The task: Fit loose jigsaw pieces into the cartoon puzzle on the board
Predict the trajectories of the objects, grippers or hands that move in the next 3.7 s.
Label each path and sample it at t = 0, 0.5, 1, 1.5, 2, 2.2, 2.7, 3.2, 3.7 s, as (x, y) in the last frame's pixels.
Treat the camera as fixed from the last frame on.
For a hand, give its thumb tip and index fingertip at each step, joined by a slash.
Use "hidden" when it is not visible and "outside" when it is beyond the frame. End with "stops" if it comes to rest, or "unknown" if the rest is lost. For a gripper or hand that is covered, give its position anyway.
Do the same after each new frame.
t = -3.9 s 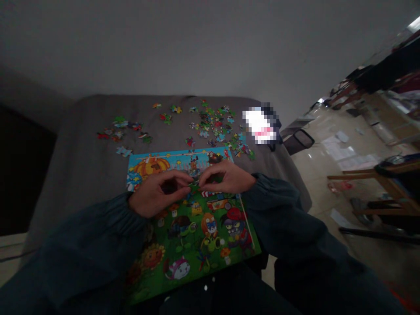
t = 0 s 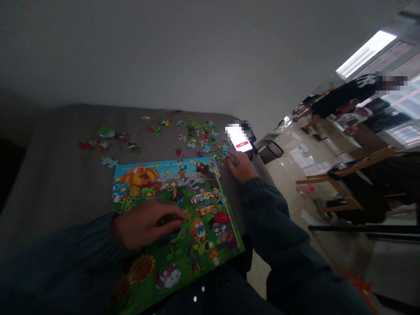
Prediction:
dark multicolored jigsaw piece: hidden hidden hidden hidden hidden hidden (215, 129) (210, 121) (208, 144)
left hand: (182, 222)/(185, 223) (184, 228)/(188, 228) (181, 207)/(186, 206) (180, 201)/(185, 194) (179, 200)/(185, 194) (179, 199)/(184, 194) (177, 197)/(183, 193) (176, 197)/(183, 194) (157, 176)/(161, 174)
right hand: (228, 159)/(226, 153) (227, 163)/(227, 153) (229, 161)/(227, 156) (228, 165)/(227, 160) (229, 161)/(227, 155) (228, 155)/(227, 149) (212, 130)/(215, 127) (205, 122)/(207, 120) (210, 148)/(206, 146)

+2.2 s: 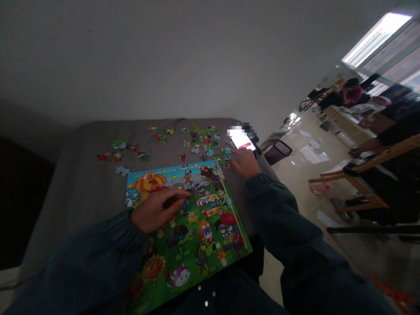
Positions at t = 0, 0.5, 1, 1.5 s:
dark multicolored jigsaw piece: hidden (217, 133) (212, 126) (210, 148)
left hand: (185, 201)/(189, 197) (183, 199)/(189, 196) (182, 199)/(188, 196) (163, 181)/(167, 178)
right hand: (231, 157)/(230, 151) (214, 134)/(217, 131) (207, 127)/(209, 125) (212, 152)/(208, 149)

